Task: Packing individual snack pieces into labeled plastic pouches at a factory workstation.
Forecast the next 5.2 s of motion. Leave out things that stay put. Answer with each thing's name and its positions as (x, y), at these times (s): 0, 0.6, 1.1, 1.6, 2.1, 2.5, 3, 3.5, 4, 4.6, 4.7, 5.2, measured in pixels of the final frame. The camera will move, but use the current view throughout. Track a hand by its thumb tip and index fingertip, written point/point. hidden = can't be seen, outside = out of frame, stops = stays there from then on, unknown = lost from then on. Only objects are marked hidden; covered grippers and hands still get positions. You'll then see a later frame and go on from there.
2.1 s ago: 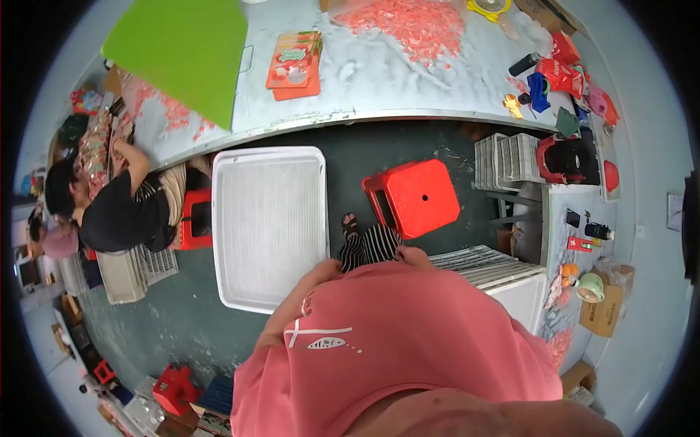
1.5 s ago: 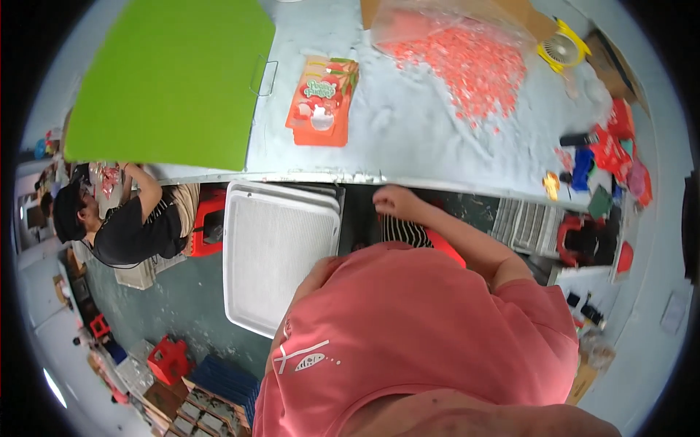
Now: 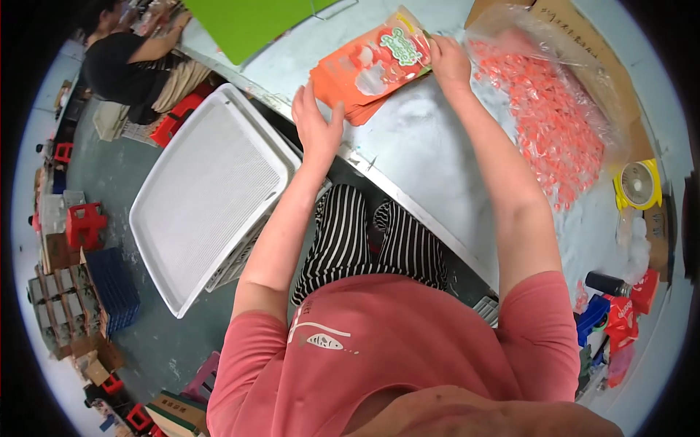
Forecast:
stack of orange snack pouches: (370, 68) (368, 61) (368, 61) (359, 71) (363, 83) stops
orange Peeled Fudge pouch: hidden (378, 178) (393, 112) (436, 70) (394, 207) (360, 255) (375, 266) (381, 244) (382, 267) (386, 284) (391, 285) (381, 245)
left hand: (341, 105)/(309, 81) (335, 173)/(321, 154) (332, 116)/(332, 108) (341, 75)/(325, 66) (384, 211)/(361, 165) (363, 234)/(350, 213) (371, 247)/(363, 235) (354, 226)/(343, 215) (385, 237)/(382, 238) (383, 267)/(380, 271) (388, 272)/(387, 273) (377, 260)/(375, 265)
right hand: (430, 44)/(429, 36) (432, 191)/(427, 188) (440, 112)/(438, 108) (484, 78)/(479, 76) (433, 214)/(429, 214) (399, 253)/(402, 251) (408, 247)/(407, 251) (404, 228)/(406, 232) (377, 247)/(391, 249) (385, 272)/(395, 280) (392, 275)/(400, 280) (415, 251)/(423, 260)

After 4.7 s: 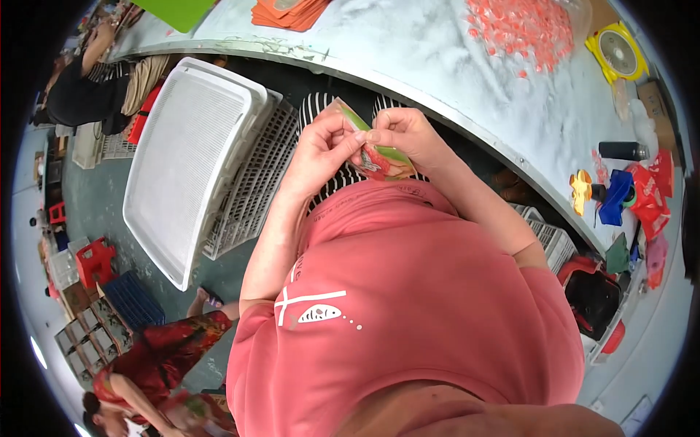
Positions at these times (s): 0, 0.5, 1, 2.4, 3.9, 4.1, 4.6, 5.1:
orange Peeled Fudge pouch: (373, 151) (348, 109) (357, 100) (397, 78) (374, 135) (363, 137) (360, 140) (364, 142)
left hand: (365, 135)/(364, 138) (351, 130)/(350, 136) (383, 132)/(374, 134) (433, 142)/(431, 131) (350, 134)/(360, 127) (343, 142)/(358, 132) (357, 139)/(358, 137) (356, 143)/(356, 140)
right hand: (369, 138)/(382, 143) (388, 107)/(398, 109) (390, 138)/(383, 145) (397, 79)/(378, 71) (452, 51)/(455, 33) (443, 37)/(441, 23) (445, 61)/(445, 49) (444, 71)/(443, 60)

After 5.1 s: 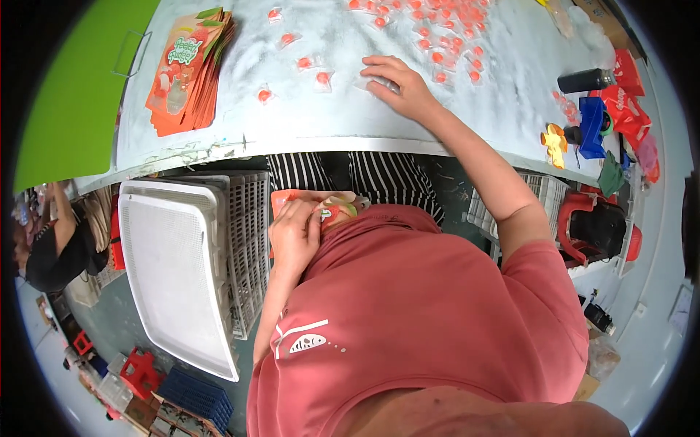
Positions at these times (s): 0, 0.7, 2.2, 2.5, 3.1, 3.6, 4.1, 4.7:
handful of wrapped red candies: hidden (280, 88) (263, 88) (263, 88) (271, 83) (256, 82) stops
left hand: (316, 212)/(314, 210) (315, 216)/(314, 210) (320, 211)/(320, 205) (319, 211)/(319, 205) (322, 208)/(322, 202) (318, 207)/(320, 196) (320, 207)/(318, 201) (319, 208)/(320, 202)
right hand: (370, 89)/(364, 76) (256, 61)/(255, 33) (391, 68)/(392, 44) (369, 97)/(377, 49) (266, 76)/(271, 49) (409, 61)/(414, 40) (438, 70)/(440, 49) (437, 58)/(425, 45)

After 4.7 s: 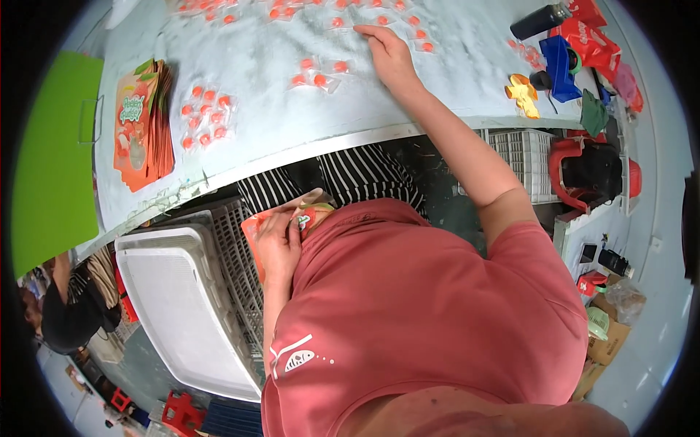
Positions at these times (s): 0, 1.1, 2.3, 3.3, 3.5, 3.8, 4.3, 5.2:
orange Peeled Fudge pouch: (291, 222) (291, 215) (273, 214) (287, 101) (293, 97) (294, 95) (280, 104) (228, 206)
small handful of wrapped red candies: (317, 73) (317, 73) (270, 94) (301, 36) (301, 24) hidden hidden hidden
left hand: (294, 221)/(293, 215) (293, 217)/(292, 210) (260, 228)/(255, 219) (266, 97)/(266, 81) (275, 90)/(275, 73) (278, 87)/(275, 70) (262, 121)/(258, 108) (219, 222)/(211, 215)
right hand: (370, 40)/(356, 30) (366, 53)/(377, 24) (264, 106)/(259, 95) (281, 46)/(305, 44) (279, 32)/(297, 24) (280, 10)/(282, 18) (333, 33)/(328, 21) (225, 138)/(200, 128)

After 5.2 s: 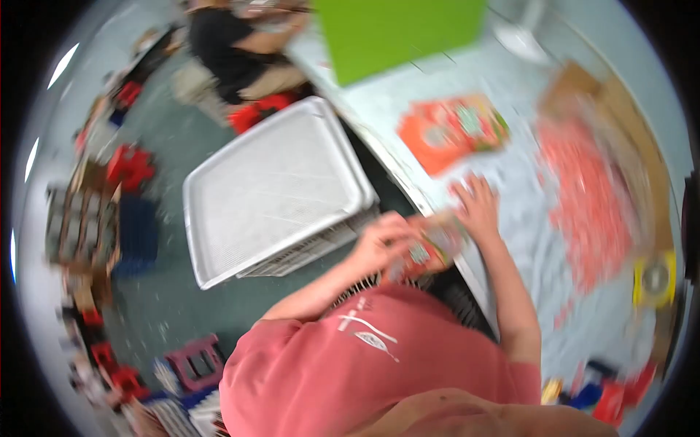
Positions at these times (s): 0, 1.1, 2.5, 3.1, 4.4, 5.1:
orange Peeled Fudge pouch: (427, 249) (434, 230) (467, 187) (444, 200) (485, 257) (488, 274)
handful of wrapped red candies: (470, 193) (524, 210) hidden hidden hidden hidden
left hand: (409, 243)/(414, 236) (421, 220)/(429, 208) (456, 188)/(462, 175) (432, 198)/(439, 186) (476, 238)/(478, 238) (485, 257)/(496, 251)
right hand: (450, 209)/(455, 185) (534, 183)/(522, 184) (537, 217)/(545, 198) (469, 206)/(474, 197) (485, 283)/(489, 268) (481, 307)/(487, 285)

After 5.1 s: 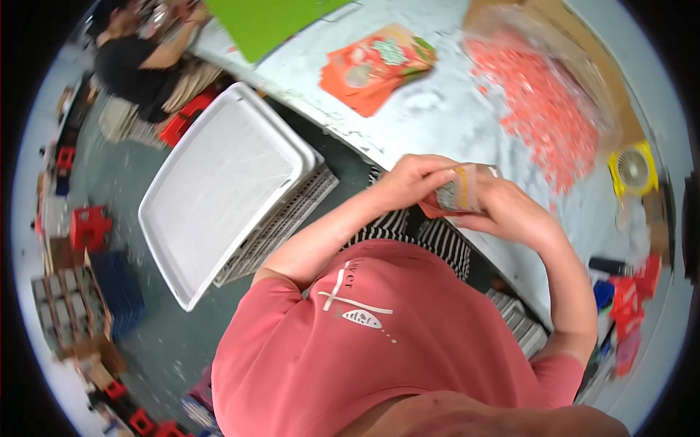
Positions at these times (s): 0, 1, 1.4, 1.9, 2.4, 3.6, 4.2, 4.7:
orange Peeled Fudge pouch: (457, 190) (445, 220) (425, 206) (407, 188) (417, 197) (397, 188) (393, 184) (386, 183)
left hand: (449, 174)/(459, 166) (448, 204)/(460, 193) (399, 200)/(409, 191) (386, 174)/(392, 177) (402, 178)/(407, 172) (365, 140)/(369, 137) (357, 156)/(360, 153) (345, 148)/(356, 146)
right hand: (461, 226)/(460, 201) (454, 242)/(448, 226) (451, 216)/(442, 206) (442, 200)/(446, 169) (448, 191)/(448, 180) (466, 210)/(463, 215) (430, 172)/(426, 174) (426, 162)/(420, 161)

